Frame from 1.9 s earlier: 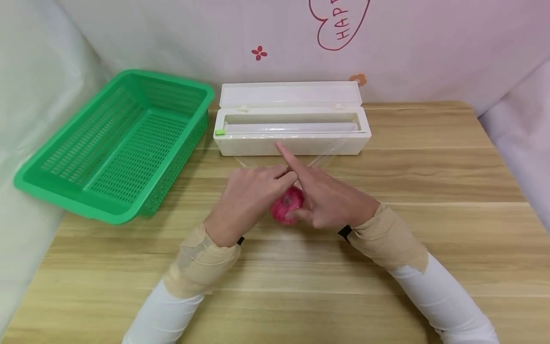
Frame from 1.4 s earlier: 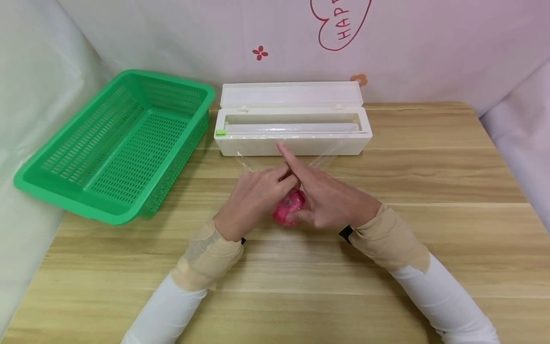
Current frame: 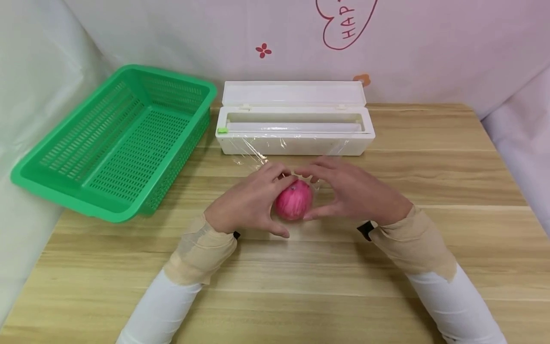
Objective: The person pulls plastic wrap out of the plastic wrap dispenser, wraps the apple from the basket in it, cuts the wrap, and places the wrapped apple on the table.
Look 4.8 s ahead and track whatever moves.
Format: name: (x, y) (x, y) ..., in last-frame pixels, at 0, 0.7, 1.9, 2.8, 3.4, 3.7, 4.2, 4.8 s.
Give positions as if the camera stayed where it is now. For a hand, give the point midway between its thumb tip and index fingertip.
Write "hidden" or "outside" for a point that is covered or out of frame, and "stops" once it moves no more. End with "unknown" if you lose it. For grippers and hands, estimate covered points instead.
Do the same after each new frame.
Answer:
red apple: (293, 200) (293, 194) (288, 178) (288, 169) stops
left hand: (299, 210) (294, 198) (290, 179) (285, 168) (282, 173) (286, 170) stops
right hand: (305, 197) (302, 193) (299, 173) (299, 171) (299, 166) (303, 159) (300, 164) (300, 164)

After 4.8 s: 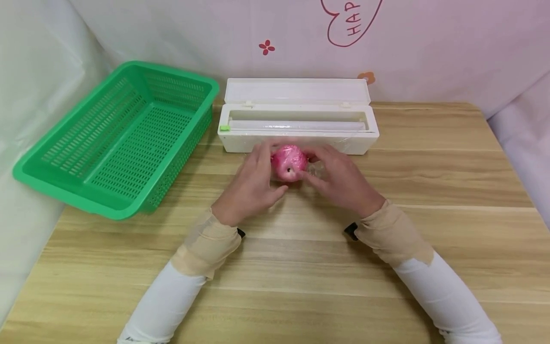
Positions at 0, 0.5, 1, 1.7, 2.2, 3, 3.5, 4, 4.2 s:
red apple: (289, 163) (292, 156) (292, 154) (293, 152) (297, 149) (295, 145) (297, 143) (296, 136) (295, 135)
clear plastic wrap sheet: (292, 155) (292, 151) (292, 149) (293, 149) (297, 147) (296, 144) (297, 142) (296, 137) (295, 136)
left hand: (289, 166) (289, 159) (290, 159) (291, 154) (292, 154) (294, 148) (295, 141) (295, 136) (296, 134)
right hand: (303, 163) (303, 154) (305, 156) (305, 156) (306, 152) (306, 151) (305, 144) (306, 137) (306, 135)

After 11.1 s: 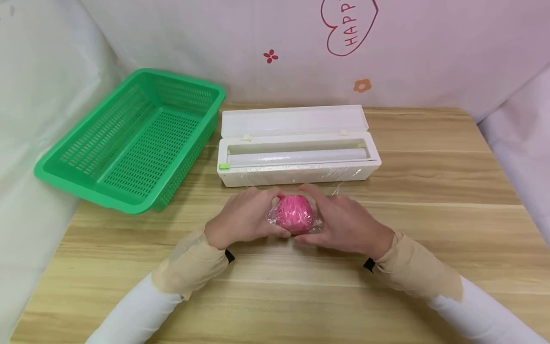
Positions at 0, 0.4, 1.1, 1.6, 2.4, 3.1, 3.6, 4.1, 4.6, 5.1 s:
red apple: (294, 214) (293, 204) (288, 184) (287, 187) (291, 186) (292, 177) (291, 176) (292, 166) (292, 156) (294, 151)
clear plastic wrap sheet: (295, 208) (294, 198) (289, 178) (288, 178) (303, 178) (302, 174) (296, 174) (296, 167) (295, 155) (297, 150)
white plastic wrap dispenser: (297, 152) (297, 152) (302, 140) stops
left hand: (293, 217) (292, 208) (287, 189) (284, 185) (302, 183) (299, 177) (298, 179) (294, 170) (287, 154) (291, 152)
right hand: (301, 215) (297, 203) (292, 180) (291, 183) (294, 175) (313, 173) (300, 179) (301, 171) (301, 159) (307, 155)

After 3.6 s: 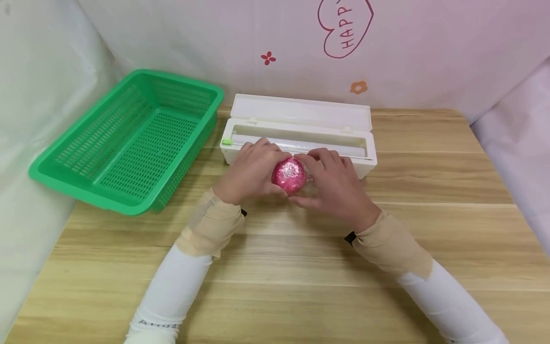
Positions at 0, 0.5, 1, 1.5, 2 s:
red apple: (290, 176) (291, 166) (290, 156) (293, 151) (294, 139)
clear plastic wrap sheet: (295, 174) (294, 167) (294, 155) (295, 150) (298, 141)
left hand: (296, 179) (292, 170) (286, 154) (290, 152) (292, 141)
right hand: (298, 179) (299, 171) (299, 159) (305, 154) (308, 143)

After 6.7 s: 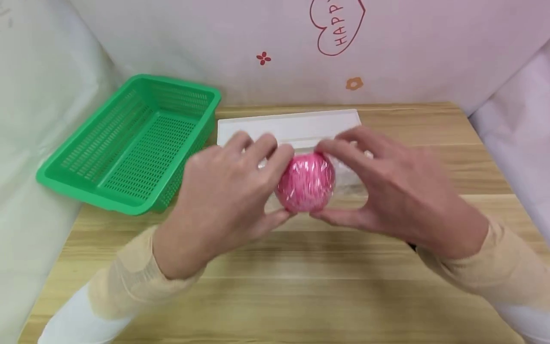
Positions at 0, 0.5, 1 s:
red apple: (305, 182) (294, 223) (289, 199)
clear plastic wrap sheet: (313, 180) (296, 212) (292, 196)
left hand: (294, 186) (289, 227) (286, 201)
right hand: (321, 184) (305, 225) (297, 199)

